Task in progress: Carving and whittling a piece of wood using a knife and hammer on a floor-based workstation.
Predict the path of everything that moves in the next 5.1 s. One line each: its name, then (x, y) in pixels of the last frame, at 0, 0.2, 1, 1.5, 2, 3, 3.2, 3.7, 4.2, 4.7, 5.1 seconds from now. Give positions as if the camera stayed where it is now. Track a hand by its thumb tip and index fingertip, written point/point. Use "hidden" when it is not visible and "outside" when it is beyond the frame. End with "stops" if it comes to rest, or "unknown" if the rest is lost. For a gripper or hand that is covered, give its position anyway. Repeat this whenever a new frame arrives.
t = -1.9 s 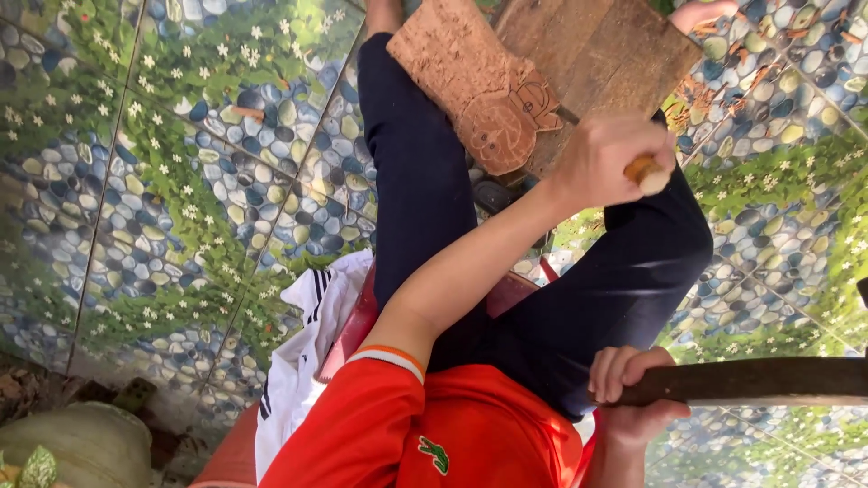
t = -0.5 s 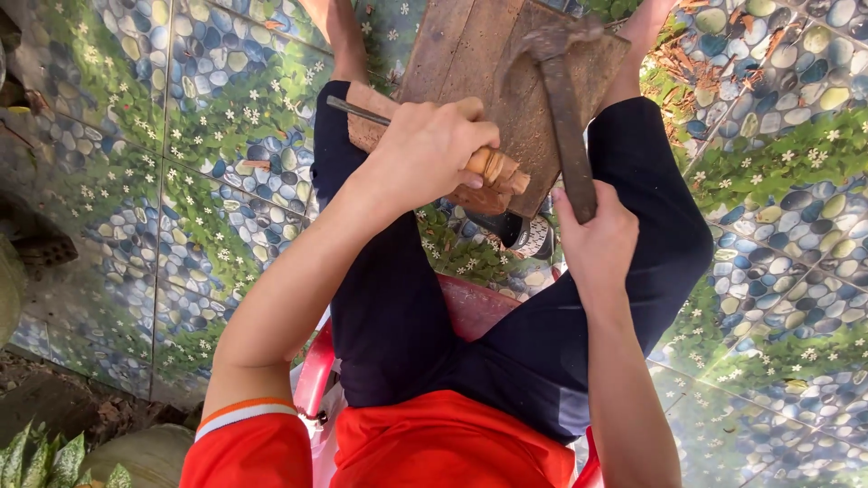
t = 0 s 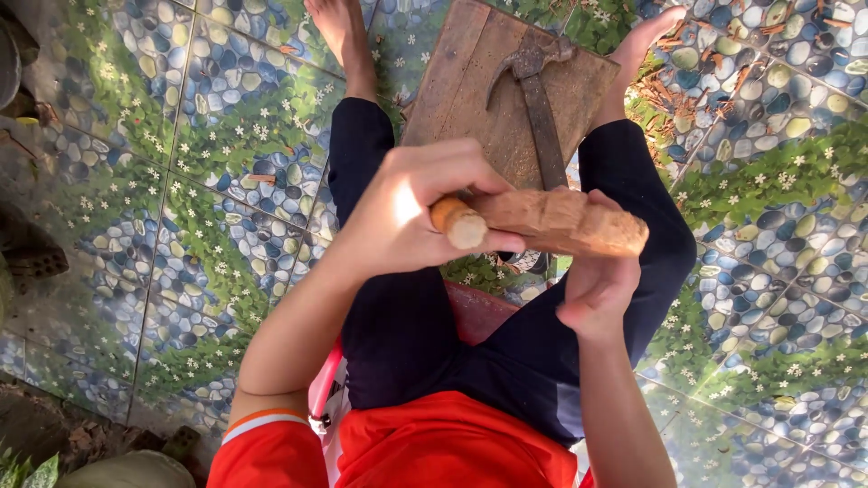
carved wood slab: (549, 222) (565, 251) (550, 271) (530, 239) (500, 164) (506, 113) (494, 127) (456, 139) (463, 146) (464, 148) (457, 144)
wooden-handled chisel: (450, 217) (454, 232) (444, 222) (391, 130) (408, 98) (483, 109) (559, 118) (619, 204) (576, 207) (558, 224) (552, 238)
left hand: (519, 253)/(495, 206) (520, 268)/(522, 212) (482, 251)/(487, 238) (437, 126)/(424, 130) (396, 69)/(439, 48) (489, 107)/(496, 62) (487, 100)/(480, 56) (508, 152)/(513, 110) (502, 157)/(503, 131) (502, 159)/(501, 135) (495, 162)/(491, 144)
right hand: (581, 306)/(599, 206) (593, 278)/(613, 243) (562, 286)/(590, 259) (550, 249)/(571, 225) (532, 158)/(565, 128) (484, 143)/(501, 134) (517, 134)/(533, 121) (653, 205)/(639, 186) (602, 237)/(592, 193) (565, 238)/(570, 224) (558, 243)/(533, 246)

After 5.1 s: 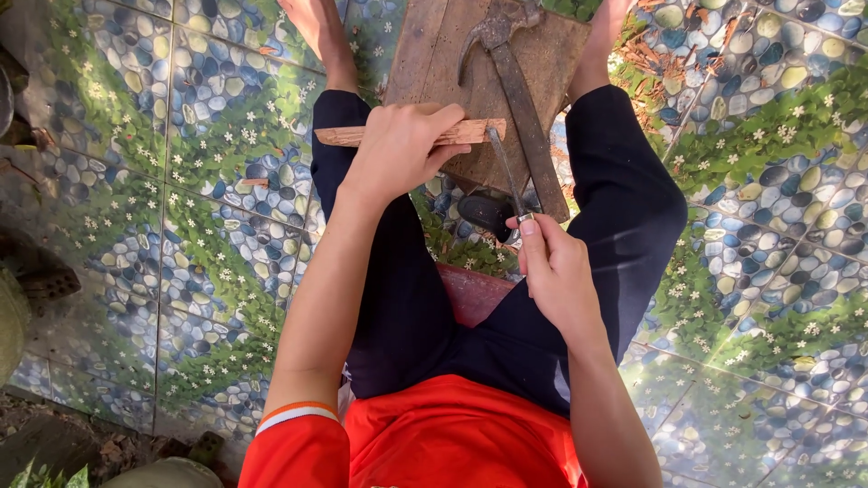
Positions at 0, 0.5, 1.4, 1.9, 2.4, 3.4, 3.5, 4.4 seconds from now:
carved wood slab: (418, 133) (417, 135) (414, 126) (426, 148) (429, 142) (429, 133) (422, 135) (427, 126)
wooden-handled chisel: (525, 217) (533, 207) (524, 188) (626, 113) (536, 222) (522, 214) (526, 222) (527, 164)
left hand: (461, 147)/(454, 129) (477, 145)/(450, 130) (474, 133)/(443, 124) (493, 158)/(461, 146) (487, 157)/(460, 139) (481, 146)/(447, 131) (482, 145)/(447, 129) (479, 127)/(447, 110)
right hand: (531, 221)/(508, 228) (524, 212)/(540, 227) (518, 195)/(533, 221) (621, 123)/(600, 155) (524, 221)/(527, 254) (516, 225)/(529, 245) (518, 229)/(532, 247) (519, 167)/(549, 191)

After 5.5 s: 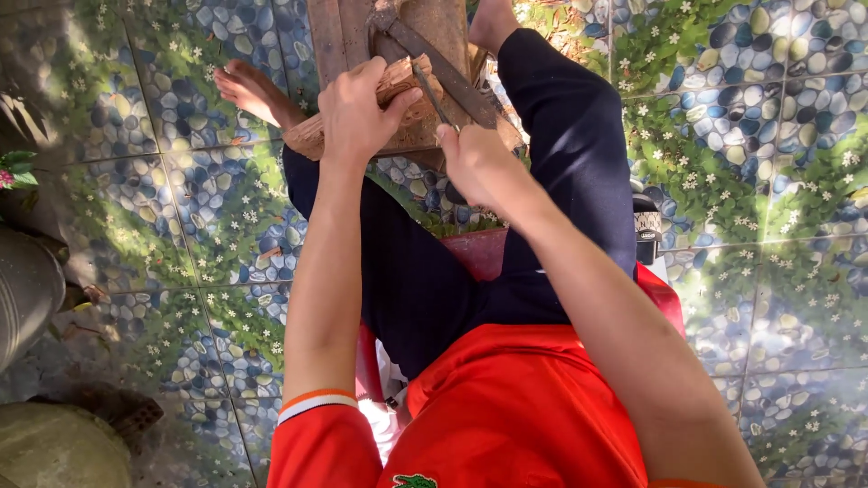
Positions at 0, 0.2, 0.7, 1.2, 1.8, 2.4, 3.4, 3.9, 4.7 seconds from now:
carved wood slab: (366, 106) (372, 105) (370, 108) (364, 108) (368, 110) (365, 112) (370, 128) stops
wooden-handled chisel: (449, 126) (458, 124) (437, 99) (448, 134) (446, 118) (446, 128) (454, 153) (458, 152) (462, 152)
left hand: (418, 94)/(383, 89) (419, 94)/(384, 90) (426, 95)/(382, 97) (414, 96)/(382, 93) (415, 96)/(379, 96) (416, 105)/(380, 101) (421, 120)/(390, 108) (423, 119)/(389, 108) (421, 122)/(384, 113)
right hand: (447, 133)/(466, 164) (451, 136)/(477, 151) (449, 119)/(449, 125) (441, 143)/(460, 172) (461, 136)/(470, 147) (438, 130)/(457, 162) (449, 160)/(461, 170) (447, 158)/(463, 169) (453, 161)/(472, 171)

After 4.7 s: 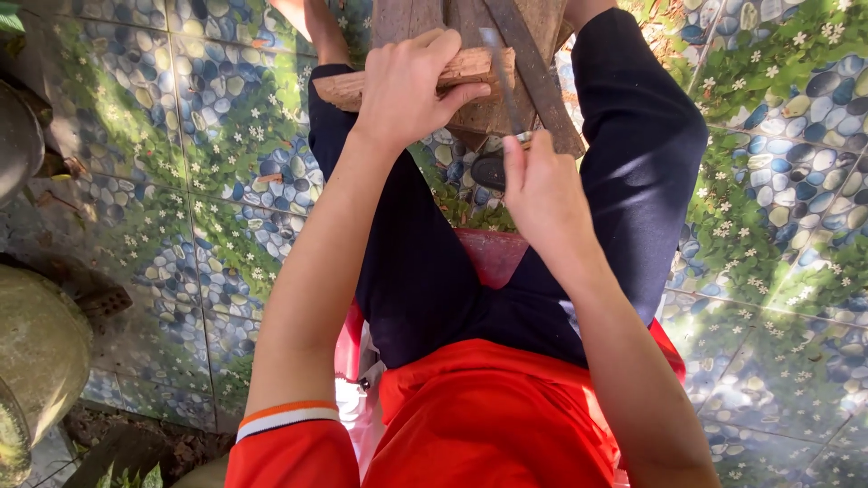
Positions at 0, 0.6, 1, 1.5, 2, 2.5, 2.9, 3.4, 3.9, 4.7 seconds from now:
carved wood slab: (418, 79) (421, 76) (418, 74) (418, 72) (423, 61) (410, 79) (411, 85) (412, 74) (386, 48) (137, 79)
wooden-handled chisel: (522, 136) (533, 123) (525, 128) (508, 112) (488, 144) (494, 141) (480, 122) (477, 158) (460, 157) outside
left hand: (485, 85)/(446, 64) (486, 83)/(443, 65) (487, 81)/(443, 64) (487, 81)/(441, 61) (492, 73)/(445, 57) (486, 88)/(442, 72) (477, 94)/(441, 74) (482, 93)/(431, 77) (428, 67)/(374, 50) (0, 21)/outside
right hand: (510, 144)/(527, 159) (518, 129)/(538, 150) (515, 136)/(533, 158) (500, 141)/(516, 134) (495, 157)/(505, 160) (504, 152)/(509, 157) (497, 148)/(510, 141) (488, 188)/(501, 186) (477, 183)/(487, 174) (604, 280)/(602, 285)

